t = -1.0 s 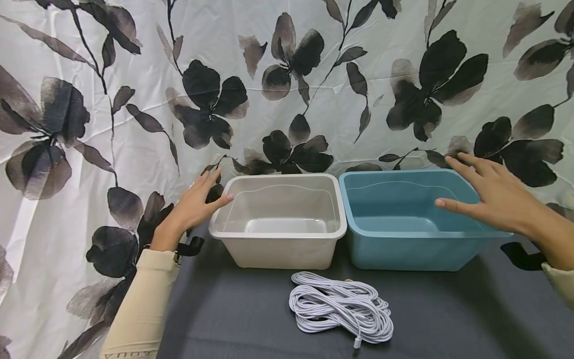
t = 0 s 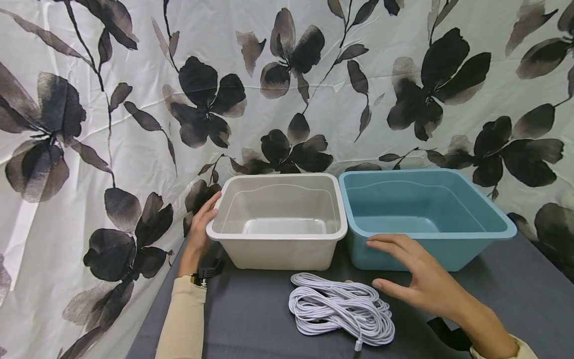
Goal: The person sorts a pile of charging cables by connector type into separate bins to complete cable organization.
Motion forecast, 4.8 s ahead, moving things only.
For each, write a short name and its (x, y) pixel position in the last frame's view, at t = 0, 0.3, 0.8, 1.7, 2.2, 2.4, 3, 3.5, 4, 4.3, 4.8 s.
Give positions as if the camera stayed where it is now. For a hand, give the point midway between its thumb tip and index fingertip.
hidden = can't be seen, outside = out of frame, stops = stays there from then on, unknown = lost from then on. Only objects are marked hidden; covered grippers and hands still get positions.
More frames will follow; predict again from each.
white coiled cable with loose plug: (342, 309) (342, 309) (342, 309) (341, 311) (339, 309) (337, 304) (339, 289) (348, 267) (369, 235) (387, 212) (400, 195)
right hand: (377, 264) (357, 278) (342, 299) (336, 314) (334, 311) (334, 306) (339, 288) (352, 270) (377, 238) (393, 214) (407, 194)

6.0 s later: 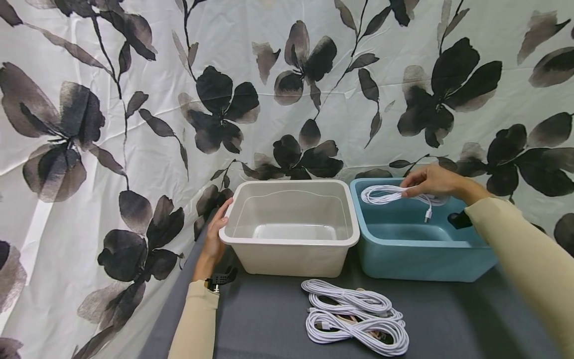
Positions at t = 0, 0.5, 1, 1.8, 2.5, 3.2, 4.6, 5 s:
white coiled cable with loose plug: (404, 194) (404, 198) (402, 202) (397, 224) stops
right hand: (408, 193) (407, 197) (406, 197) (413, 180) (410, 212) (375, 264) (352, 289) (350, 295)

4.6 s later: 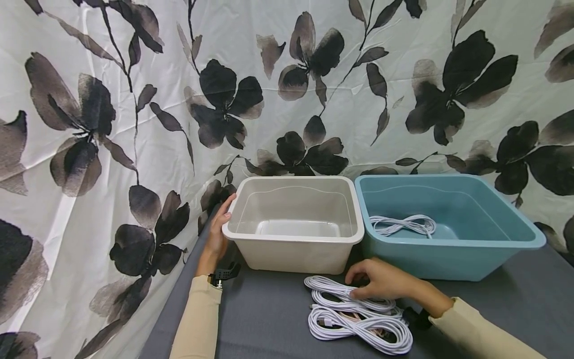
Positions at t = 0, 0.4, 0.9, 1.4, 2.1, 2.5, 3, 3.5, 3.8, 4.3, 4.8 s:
thick white coiled cable: (352, 293) (352, 294) (354, 292) (354, 290) (354, 286) (355, 282) (357, 264) (356, 237) (353, 219) (344, 199) (334, 189)
right hand: (355, 291) (353, 297) (358, 293) (362, 292) (363, 289) (365, 285) (365, 268) (364, 239) (360, 220) (351, 200) (341, 188)

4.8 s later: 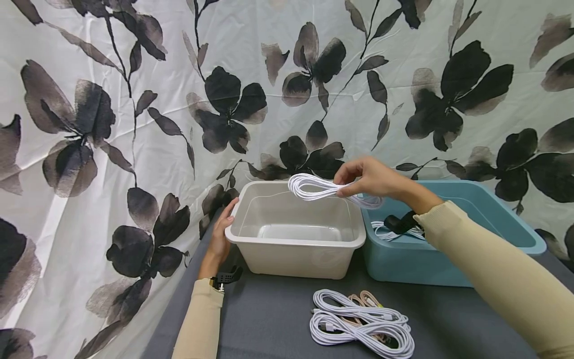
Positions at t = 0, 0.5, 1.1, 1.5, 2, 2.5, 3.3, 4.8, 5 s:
thick white coiled cable: (336, 190) (327, 183) (361, 180) (387, 186) (406, 199) (403, 229) stops
right hand: (343, 191) (335, 184) (367, 180) (393, 186) (411, 198) (413, 187) (404, 214) (364, 309) (363, 312)

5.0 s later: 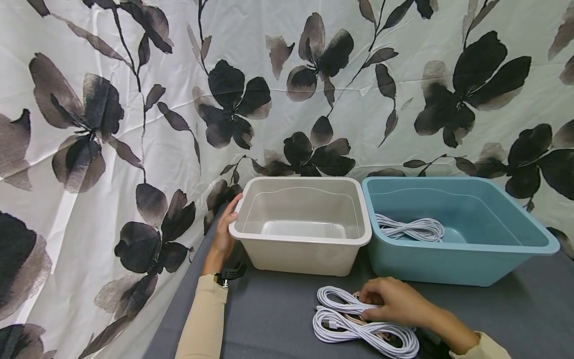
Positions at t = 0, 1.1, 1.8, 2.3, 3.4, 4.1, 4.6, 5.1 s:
white coiled cable: (365, 308) (371, 290) (383, 280) (398, 262) (431, 206) (432, 193) (433, 188) (432, 184)
right hand: (367, 312) (374, 295) (389, 283) (405, 265) (440, 207) (443, 193) (442, 187) (438, 184)

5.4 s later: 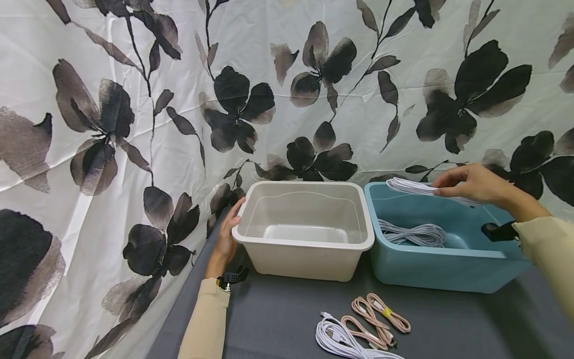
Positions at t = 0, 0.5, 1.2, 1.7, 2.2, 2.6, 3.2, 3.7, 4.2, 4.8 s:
white coiled cable: (434, 191) (430, 191) (413, 232) stops
right hand: (440, 190) (437, 190) (435, 181) (430, 208) (417, 255) (409, 288) (394, 307) (387, 309) (390, 310) (391, 305)

